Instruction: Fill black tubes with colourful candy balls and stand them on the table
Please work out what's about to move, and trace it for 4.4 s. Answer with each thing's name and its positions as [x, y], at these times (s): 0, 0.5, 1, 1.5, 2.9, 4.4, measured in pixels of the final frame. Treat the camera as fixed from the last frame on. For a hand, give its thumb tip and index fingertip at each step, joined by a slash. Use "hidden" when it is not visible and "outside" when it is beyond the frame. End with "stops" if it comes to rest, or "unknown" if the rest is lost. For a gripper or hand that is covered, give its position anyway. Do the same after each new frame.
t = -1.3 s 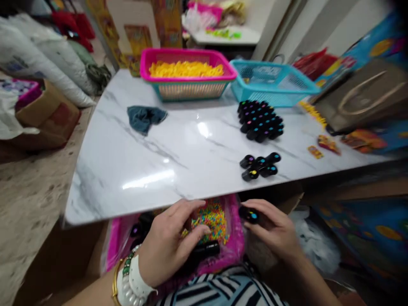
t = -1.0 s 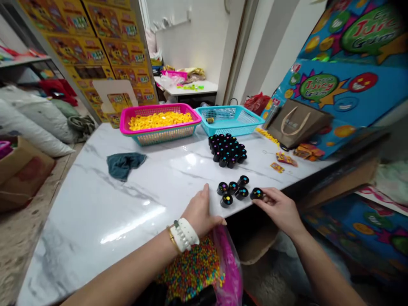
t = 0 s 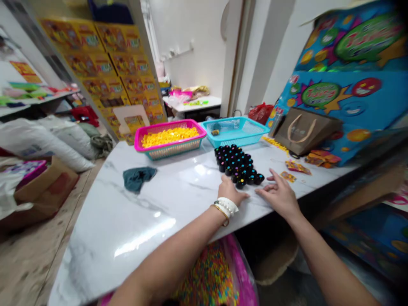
black tube with pink candy on top: hidden hidden [218, 298] [220, 302] [253, 189] [253, 189]
black tube with pink candy on top: hidden hidden hidden hidden [213, 287] [217, 278]
left hand: [250, 196]/[233, 182] outside/[175, 301] outside/[196, 305] outside [205, 298]/[205, 289] outside
right hand: [258, 187]/[269, 169] [247, 291]/[246, 268] [225, 303]/[215, 295] [229, 297]/[214, 296] [253, 209]/[258, 203] [224, 283]/[211, 270]

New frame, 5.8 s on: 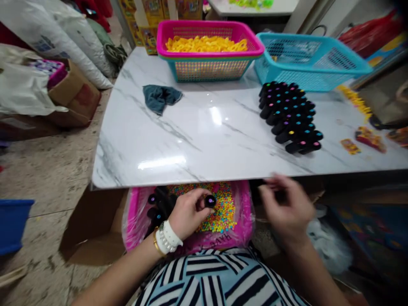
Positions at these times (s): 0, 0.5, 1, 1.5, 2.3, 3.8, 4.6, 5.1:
black tube with purple candy on top: [209, 201] [212, 206] [235, 204] [215, 200] [251, 203] [292, 156] stops
black tube with blue candy on top: hidden hidden hidden hidden hidden [204, 216] [235, 211] [295, 184]
left hand: [210, 209]/[212, 198] [178, 206]/[181, 200] [182, 209]/[184, 209] [190, 213]/[195, 211] [210, 226]/[205, 222] [194, 228]/[197, 217] [203, 216]/[207, 204] [204, 213]/[209, 205]
right hand: [259, 186]/[270, 170] [218, 209]/[211, 202] [234, 210]/[234, 197] [217, 208]/[215, 195] [250, 208]/[249, 196] [211, 217]/[200, 210] [236, 218]/[233, 206] [288, 188]/[293, 176]

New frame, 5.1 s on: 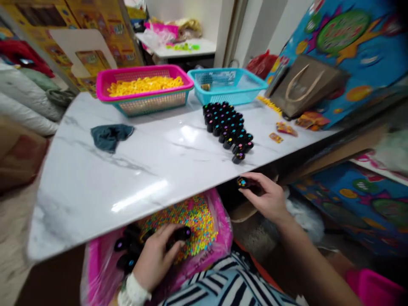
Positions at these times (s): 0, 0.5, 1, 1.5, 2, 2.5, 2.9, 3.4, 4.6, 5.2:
black tube with blue candy on top: [245, 183] [246, 182] [247, 180] [254, 152] stops
black tube with purple candy on top: [180, 234] [179, 235] [187, 232] [193, 228] [186, 240] [191, 230] [190, 244] [210, 219] [248, 172] [251, 151]
left hand: [181, 239]/[185, 228] [179, 243]/[181, 230] [186, 239]/[191, 227] [192, 236]/[194, 225] [191, 245]/[188, 246] [176, 231]/[174, 221] [170, 230]/[171, 224] [181, 232]/[183, 226] [216, 166]/[206, 147] [236, 158]/[223, 143]
right hand: [243, 187]/[243, 176] [201, 238]/[196, 236] [245, 186]/[246, 176] [258, 172]/[266, 159] [196, 240]/[182, 228] [197, 231]/[186, 227] [195, 245]/[185, 241] [213, 223]/[209, 211] [244, 178]/[248, 168] [249, 159]/[273, 144]

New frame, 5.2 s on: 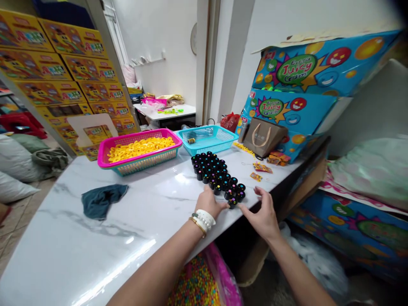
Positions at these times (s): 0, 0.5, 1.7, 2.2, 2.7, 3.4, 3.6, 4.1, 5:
black tube with yellow candy on top: [217, 189] [223, 189] [228, 186] stops
black tube with blue candy on top: hidden hidden hidden hidden hidden outside outside [195, 290] [194, 300]
left hand: [228, 204]/[214, 191] [220, 196]/[220, 199] [227, 209]/[224, 207] unknown
right hand: [240, 204]/[256, 186] [223, 200]/[253, 177] unknown

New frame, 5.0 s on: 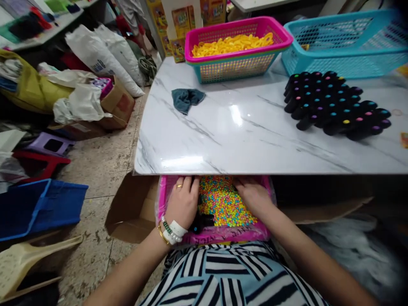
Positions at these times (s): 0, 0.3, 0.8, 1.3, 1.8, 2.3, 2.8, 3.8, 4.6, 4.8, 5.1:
black tube with blue candy on top: [237, 194] [237, 196] [236, 206] [241, 194] [251, 197] [235, 194] [245, 196] [324, 128] stops
black tube with blue candy on top: hidden hidden hidden hidden hidden hidden hidden hidden [218, 203] [233, 198] [232, 201]
left hand: [197, 191]/[201, 177] [203, 189]/[206, 182] [183, 197]/[184, 192] [194, 192]/[196, 190] [216, 199]/[218, 192] [200, 182]/[194, 179] [219, 191]/[218, 191] [215, 198]/[215, 196] [215, 209]/[216, 200] [214, 214]/[212, 204] [210, 223]/[211, 214]
right hand: [243, 189]/[233, 181] [239, 201]/[234, 192] [238, 209]/[231, 199] [245, 199]/[239, 192] [253, 203]/[250, 191] [239, 200]/[234, 190] [246, 200]/[242, 191] [268, 187]/[271, 180] [225, 207]/[218, 199] [234, 203]/[227, 196] [235, 206]/[229, 197]

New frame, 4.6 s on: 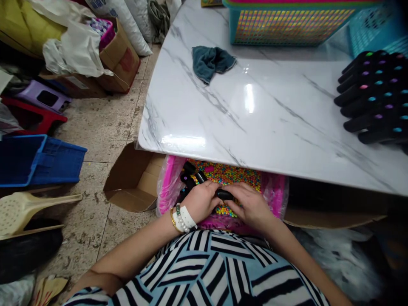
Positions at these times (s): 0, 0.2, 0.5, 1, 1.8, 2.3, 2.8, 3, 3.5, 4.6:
black tube with blue candy on top: [224, 195] [239, 191] [239, 194] [237, 194] [302, 193] [372, 166] [385, 147] stops
black tube with pink candy on top: hidden hidden hidden hidden [239, 197] [240, 192] [239, 195] [249, 193] outside hidden
black tube with blue candy on top: hidden hidden hidden hidden hidden hidden hidden hidden [207, 207] [222, 200]
left hand: [220, 200]/[222, 190] [218, 205]/[217, 194] [211, 212]/[214, 203] [214, 209]/[215, 205] [235, 203]/[244, 191] [238, 196]/[244, 185] [235, 198]/[242, 190] [230, 202]/[236, 185] [196, 202]/[209, 199] [209, 205]/[205, 199]
right hand: [232, 200]/[225, 191] [239, 197]/[234, 188] [242, 201]/[237, 190] [243, 197]/[237, 191] [290, 193]/[297, 184] [372, 165]/[384, 165] [243, 208]/[242, 187] [249, 203]/[249, 190] [398, 168]/outside [227, 204]/[221, 198]

